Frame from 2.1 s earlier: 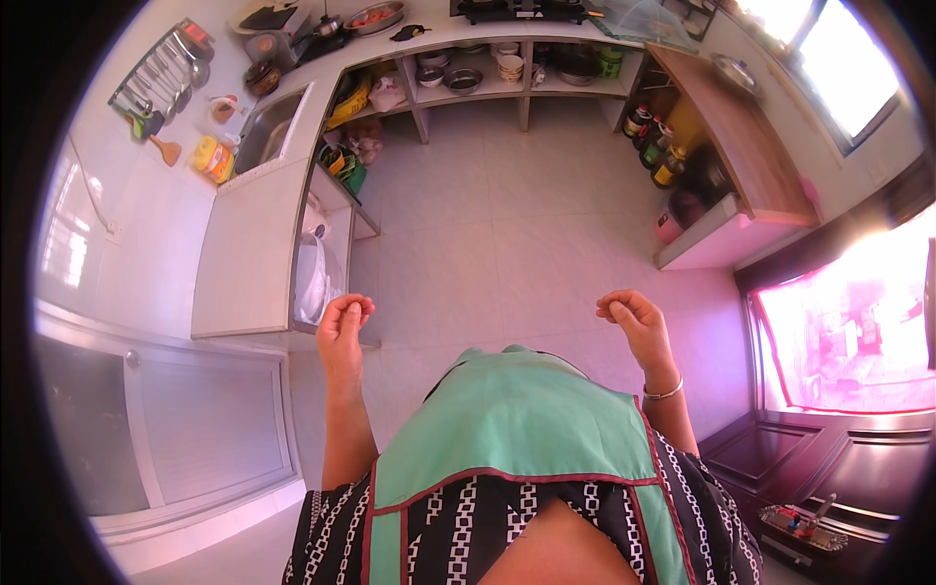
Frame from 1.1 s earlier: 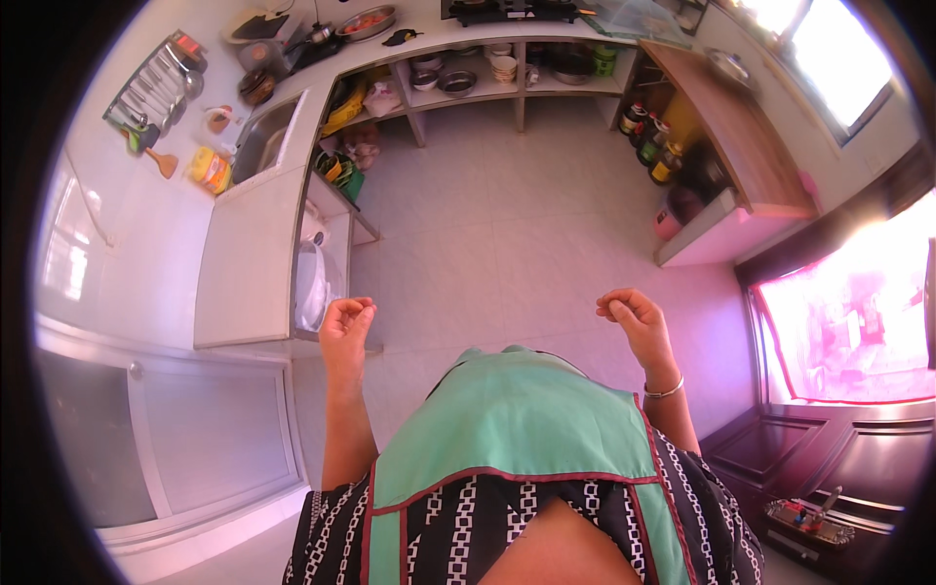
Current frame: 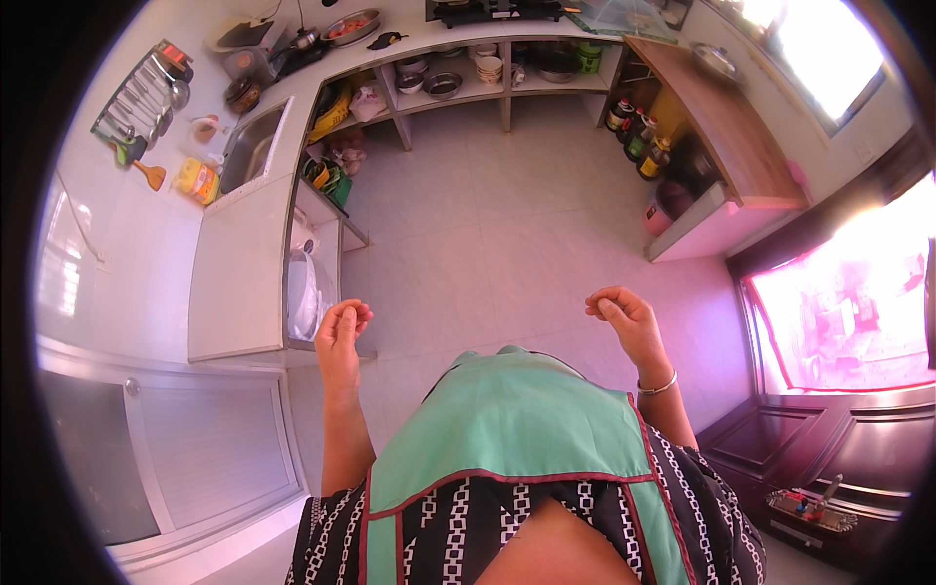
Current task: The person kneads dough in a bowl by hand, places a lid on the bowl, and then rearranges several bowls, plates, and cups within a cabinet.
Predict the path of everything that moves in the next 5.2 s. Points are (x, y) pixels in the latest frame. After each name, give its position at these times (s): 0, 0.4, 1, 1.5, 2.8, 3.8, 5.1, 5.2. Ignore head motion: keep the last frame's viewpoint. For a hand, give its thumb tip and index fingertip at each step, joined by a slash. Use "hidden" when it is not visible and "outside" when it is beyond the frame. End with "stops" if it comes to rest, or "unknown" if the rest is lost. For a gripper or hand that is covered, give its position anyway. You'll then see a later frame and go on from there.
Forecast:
left hand: (348, 309)/(357, 303) (351, 310)/(361, 302) (395, 305)/(400, 298) (412, 275)/(417, 270) (365, 99)/(368, 99) (399, 25)/(402, 26) (392, 22)/(393, 23) (388, 26)/(389, 27)

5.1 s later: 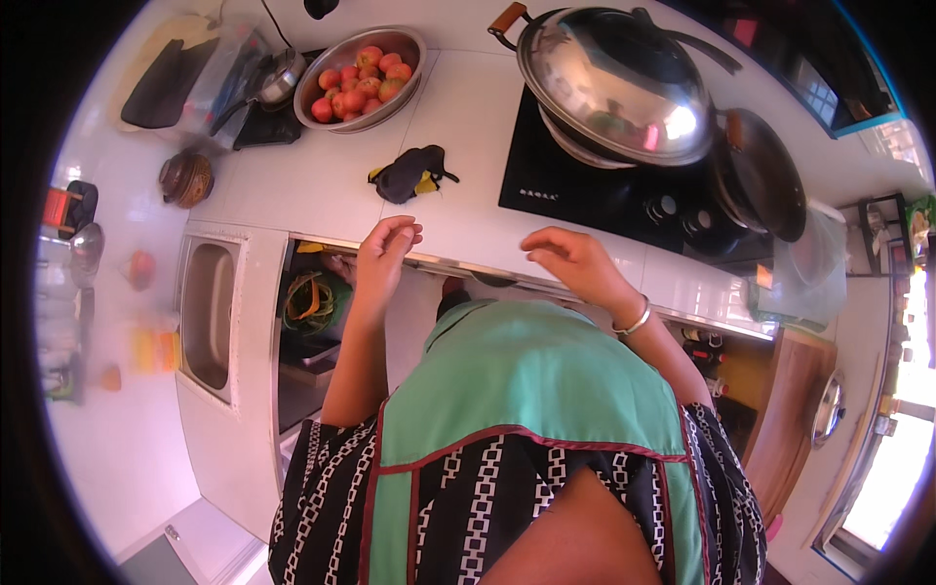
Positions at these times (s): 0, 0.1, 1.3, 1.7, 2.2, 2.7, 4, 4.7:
black and yellow cleaning cloth: (411, 174) (411, 174) (524, 133) (589, 191) (497, 178) (369, 197) (321, 209) hidden
left hand: (409, 229)/(414, 219) (405, 218)/(407, 208) (527, 178)/(537, 180) (597, 226)/(611, 229) (477, 201)/(496, 191) (353, 203)/(374, 190) (489, 296)/(504, 290) (694, 421)/(702, 424)
right hand: (538, 255)/(528, 246) (505, 241)/(494, 231) (542, 189)/(547, 183) (608, 239)/(612, 235) (501, 203)/(503, 194) (380, 212)/(382, 194) (594, 420)/(597, 411) (652, 514)/(656, 510)

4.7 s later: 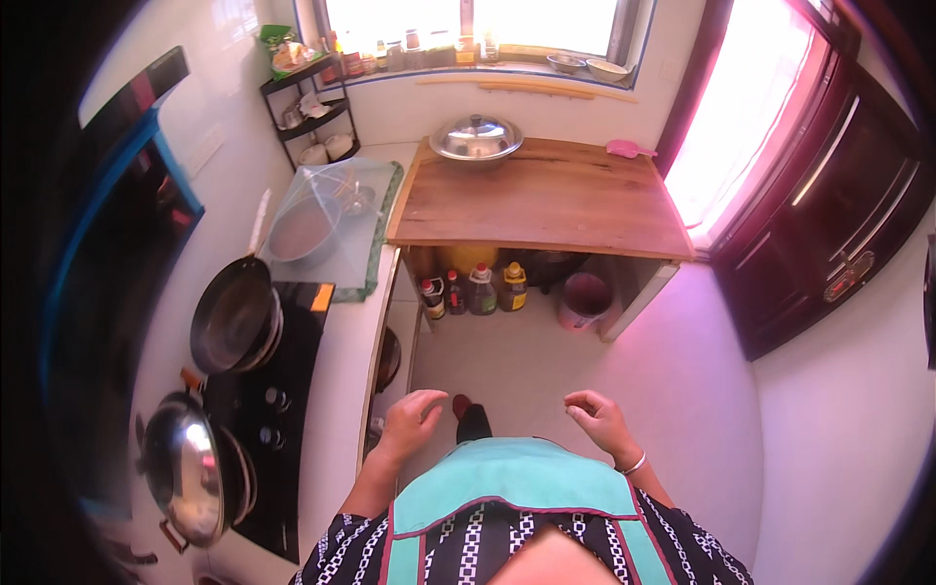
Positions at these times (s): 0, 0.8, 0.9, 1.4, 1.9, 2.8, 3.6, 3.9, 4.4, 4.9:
left hand: (438, 408)/(442, 396) (439, 251)/(440, 250) (440, 241)/(440, 242) (496, 196)/(494, 196) (476, 168)/(476, 167) (454, 152)/(475, 166) (457, 147)/(474, 157) (464, 149)/(476, 158) (479, 160)/(479, 158) (499, 104)/(503, 106)
right hand: (570, 410)/(567, 402) (548, 251)/(546, 248) (548, 237)/(546, 235) (595, 187)/(591, 186) (598, 175)/(595, 173) (588, 170)/(586, 168) (592, 169)/(589, 167) (592, 170)/(589, 168) (592, 171)/(589, 169) (645, 118)/(646, 128)

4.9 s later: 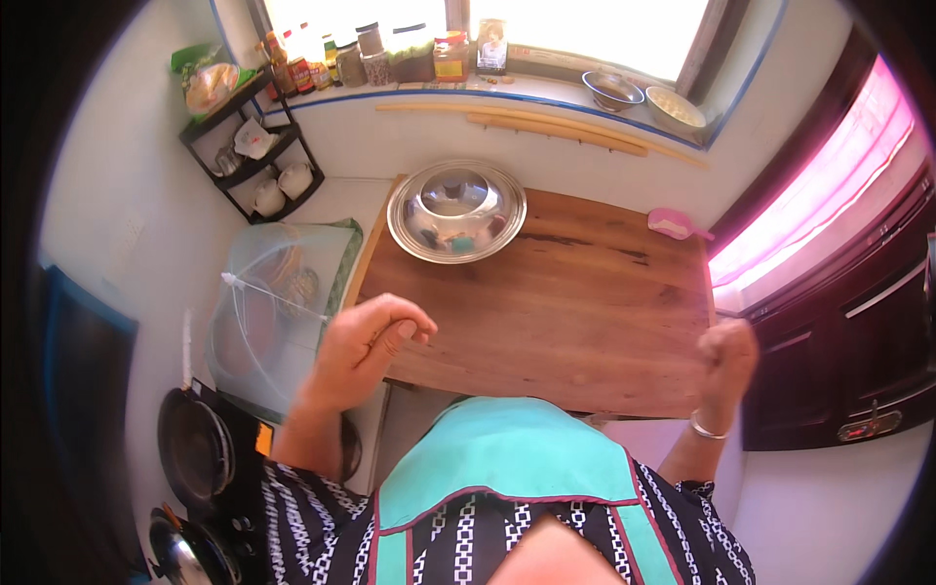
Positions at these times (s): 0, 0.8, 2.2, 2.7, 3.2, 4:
left hand: (412, 330)/(423, 328) (598, 537)/(623, 526) (365, 384)/(383, 362) (317, 335)/(334, 339) (344, 335)/(361, 340) (325, 334)/(341, 338)
right hand: (723, 327)/(716, 342) (804, 393)/(815, 334) (739, 339)/(736, 322) (615, 345)/(612, 360) (615, 355)/(619, 354) (602, 344)/(600, 342)

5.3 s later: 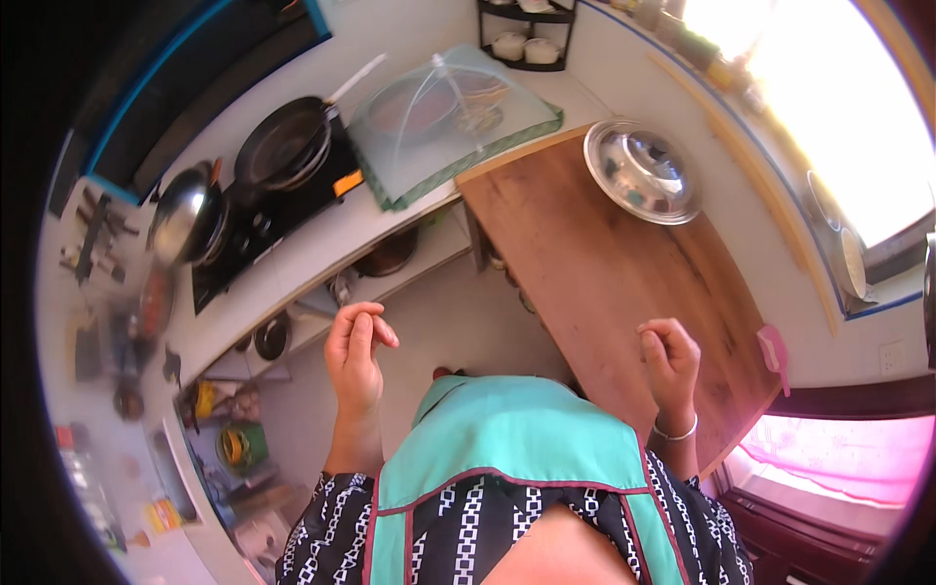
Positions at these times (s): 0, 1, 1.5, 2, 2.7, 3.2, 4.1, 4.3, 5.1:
left hand: (361, 313)/(379, 307) (261, 574)/(260, 565) outside/(292, 584) outside (242, 579)/(246, 571) (191, 509)/(195, 501) (222, 394)/(224, 388) (225, 383)/(226, 377) (257, 358)/(257, 351)
right hand: (646, 333)/(643, 333) (356, 547)/(348, 544) (461, 567)/(460, 568) (492, 573)/(494, 577) (312, 555)/(310, 553) (233, 475)/(227, 468) (236, 371)/(232, 370) (248, 365)/(243, 364) (291, 331)/(297, 316)

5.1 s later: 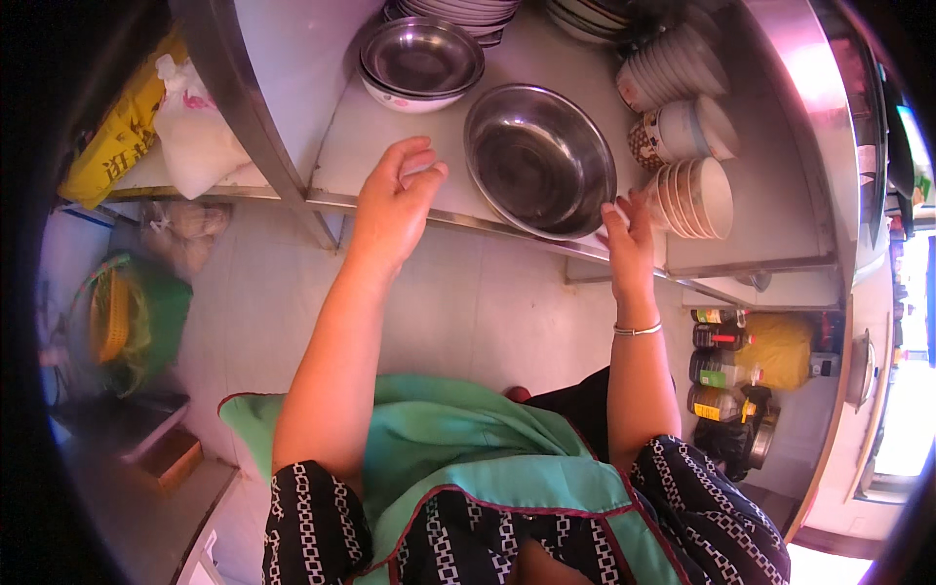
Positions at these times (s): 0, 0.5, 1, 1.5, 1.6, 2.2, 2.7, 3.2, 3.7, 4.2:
large stainless steel bowl: (540, 161) (503, 192) (503, 187) (561, 189) (562, 215) hidden hidden hidden hidden hidden
left hand: (435, 164)/(427, 141) (445, 196)/(426, 161) (445, 200)/(424, 161) (464, 243)/(445, 144) (435, 296)/(411, 146) unknown
right hand: (608, 206)/(626, 191) (571, 233)/(567, 211) (569, 233)/(562, 212) (638, 250)/(627, 210) (669, 281)/(645, 220) unknown

